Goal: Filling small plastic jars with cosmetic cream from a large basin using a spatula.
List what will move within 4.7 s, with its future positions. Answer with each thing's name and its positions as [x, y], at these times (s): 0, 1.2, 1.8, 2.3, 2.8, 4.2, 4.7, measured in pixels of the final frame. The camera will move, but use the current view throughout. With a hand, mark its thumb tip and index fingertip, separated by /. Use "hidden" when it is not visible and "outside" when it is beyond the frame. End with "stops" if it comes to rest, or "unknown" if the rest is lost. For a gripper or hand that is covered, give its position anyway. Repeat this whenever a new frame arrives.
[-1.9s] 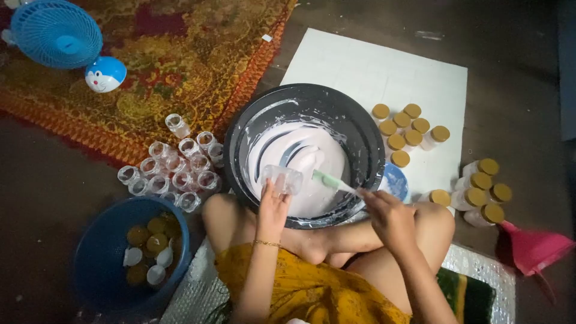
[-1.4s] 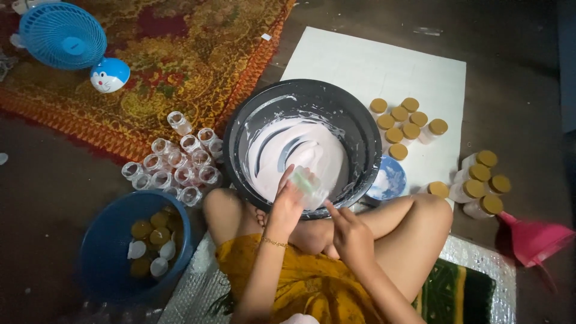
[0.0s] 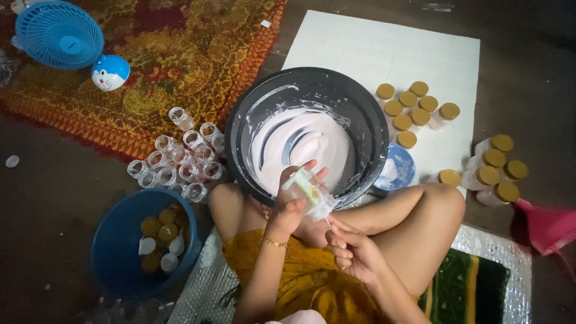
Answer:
clear plastic jar: [309, 193] [254, 180] [273, 182] [283, 184] [268, 176] [304, 195] [310, 193]
green spatula with white handle: [317, 201] [335, 181] [318, 192] [306, 201] [335, 180] [310, 204] [318, 203]
left hand: [302, 207]/[301, 167] [242, 179]/[245, 174] [265, 182]/[267, 173] [277, 184]/[279, 170] [261, 183]/[259, 169] [293, 208]/[290, 175] [294, 197]/[295, 170]
right hand: [337, 230]/[324, 214] [359, 219]/[348, 193] [355, 220]/[342, 195] [334, 229]/[321, 210] [355, 218]/[349, 197] [337, 233]/[328, 214] [338, 229]/[328, 217]

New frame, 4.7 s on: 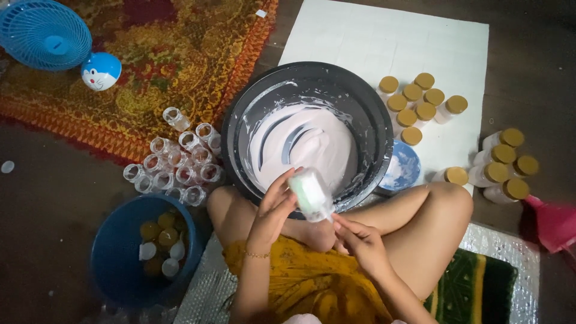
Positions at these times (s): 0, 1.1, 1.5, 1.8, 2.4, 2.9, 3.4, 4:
clear plastic jar: [311, 194] [311, 188] [312, 190] [310, 196] [319, 192] [315, 201] [278, 186] [264, 184]
green spatula with white handle: [320, 203] [310, 202] [322, 199] [310, 211] [324, 210] [320, 212] [316, 203] [333, 193]
left hand: [295, 199]/[295, 170] [303, 200]/[291, 173] [299, 202]/[295, 169] [306, 206]/[298, 172] [302, 208]/[302, 173] [309, 218]/[302, 174] [275, 193]/[267, 174] [254, 181]/[251, 184]
right hand: [340, 229]/[331, 217] [336, 230]/[323, 217] [346, 226]/[333, 214] [338, 238]/[324, 225] [349, 235]/[335, 222] [344, 245]/[329, 230] [343, 234]/[330, 220] [362, 234]/[346, 204]

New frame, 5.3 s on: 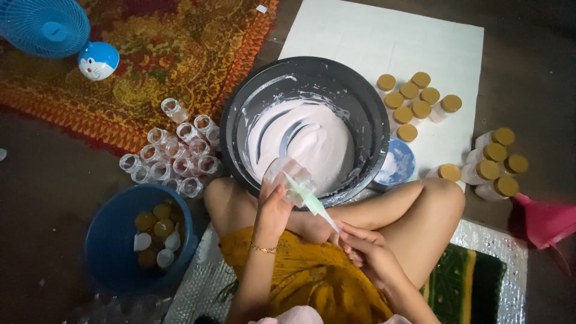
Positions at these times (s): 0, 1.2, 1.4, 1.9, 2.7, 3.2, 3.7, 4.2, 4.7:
clear plastic jar: [289, 181] [305, 193] [305, 196] [306, 196] [307, 196] [312, 191] [317, 193] [318, 195] [304, 193]
left hand: [283, 191]/[282, 163] [301, 201]/[296, 172] [300, 210]/[295, 174] [301, 209]/[296, 171] [299, 208]/[297, 172] [309, 201]/[300, 171] [308, 210]/[302, 173] [310, 209]/[305, 174] [292, 208]/[289, 171]
right hand: [347, 236]/[335, 226] [337, 230]/[324, 215] [341, 231]/[326, 214] [343, 228]/[329, 213] [343, 231]/[330, 215] [339, 231]/[330, 216] [348, 232]/[336, 217] [348, 236]/[334, 221] [349, 235]/[341, 217]

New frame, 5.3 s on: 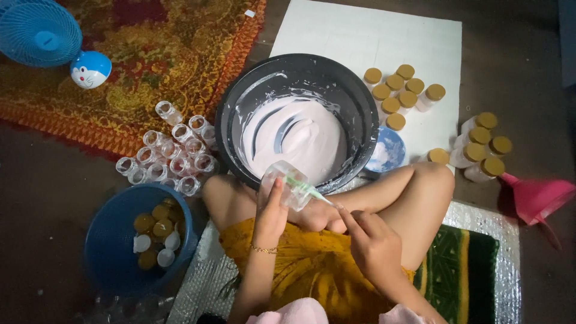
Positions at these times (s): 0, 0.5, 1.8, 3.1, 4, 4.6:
clear plastic jar: [287, 184] [281, 180] [319, 198] [321, 195] [317, 205] [325, 195]
green spatula with white handle: [311, 191] [307, 202] [319, 212] [326, 204] [320, 210] [323, 205]
left hand: [280, 183]/[282, 167] [268, 189]/[276, 168] [309, 211]/[305, 172] [313, 212]/[304, 172] [310, 215]/[308, 174] [313, 209]/[309, 173]
right hand: [354, 228]/[341, 207] [341, 231]/[327, 222] [350, 233]/[338, 225] [351, 230]/[337, 219] [345, 234]/[333, 225] [347, 236]/[334, 223]

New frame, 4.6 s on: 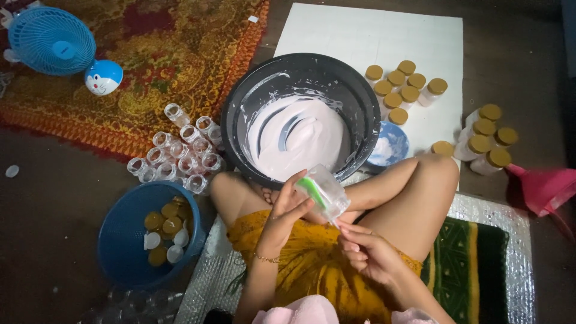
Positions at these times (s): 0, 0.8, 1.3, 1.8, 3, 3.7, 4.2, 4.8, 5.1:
clear plastic jar: [322, 192] [317, 197] [277, 178] [246, 184] [236, 190] stops
green spatula with white handle: [322, 203] [323, 206] [313, 198] [340, 141] [339, 159] [334, 161] [341, 154] [334, 151] [335, 155]
left hand: [312, 206]/[307, 172] [307, 211]/[302, 173] [269, 183]/[270, 169] [234, 184]/[239, 180] [222, 193]/[230, 186] stops
right hand: [347, 233]/[333, 221] [346, 232]/[333, 223] [339, 223]/[327, 218] [356, 141]/[356, 144] [349, 151]/[351, 154] [349, 153]/[353, 159] [359, 156]/[360, 161] [355, 155]/[355, 153] [354, 160]/[355, 152]

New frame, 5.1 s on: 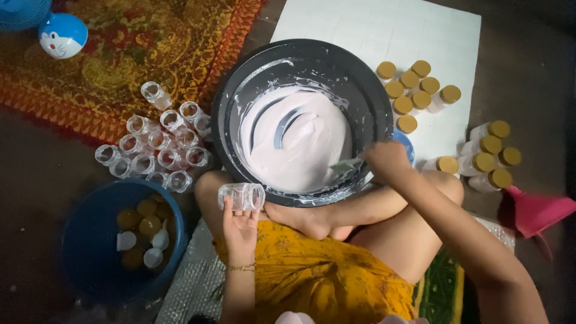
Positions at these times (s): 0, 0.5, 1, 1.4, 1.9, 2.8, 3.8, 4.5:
clear plastic jar: [241, 197] [242, 198] [240, 198] [240, 196] [244, 193] [329, 182] [332, 193] [326, 194]
green spatula with white handle: [351, 165] [347, 164] [347, 163] [354, 159] [355, 162] [335, 191] [333, 201] [330, 201]
left hand: [224, 196]/[232, 189] [223, 198]/[232, 191] [224, 203]/[233, 192] [226, 201]/[231, 191] [231, 197]/[239, 189] [319, 191]/[315, 158] [326, 208]/[316, 174] [322, 204]/[315, 174]
right hand: [372, 173]/[373, 164] [367, 151]/[361, 153] [357, 150]/[356, 154] [377, 150]/[368, 151] [377, 162]/[373, 159] [364, 231]/[351, 205] [361, 231]/[348, 217] [358, 233]/[348, 217]

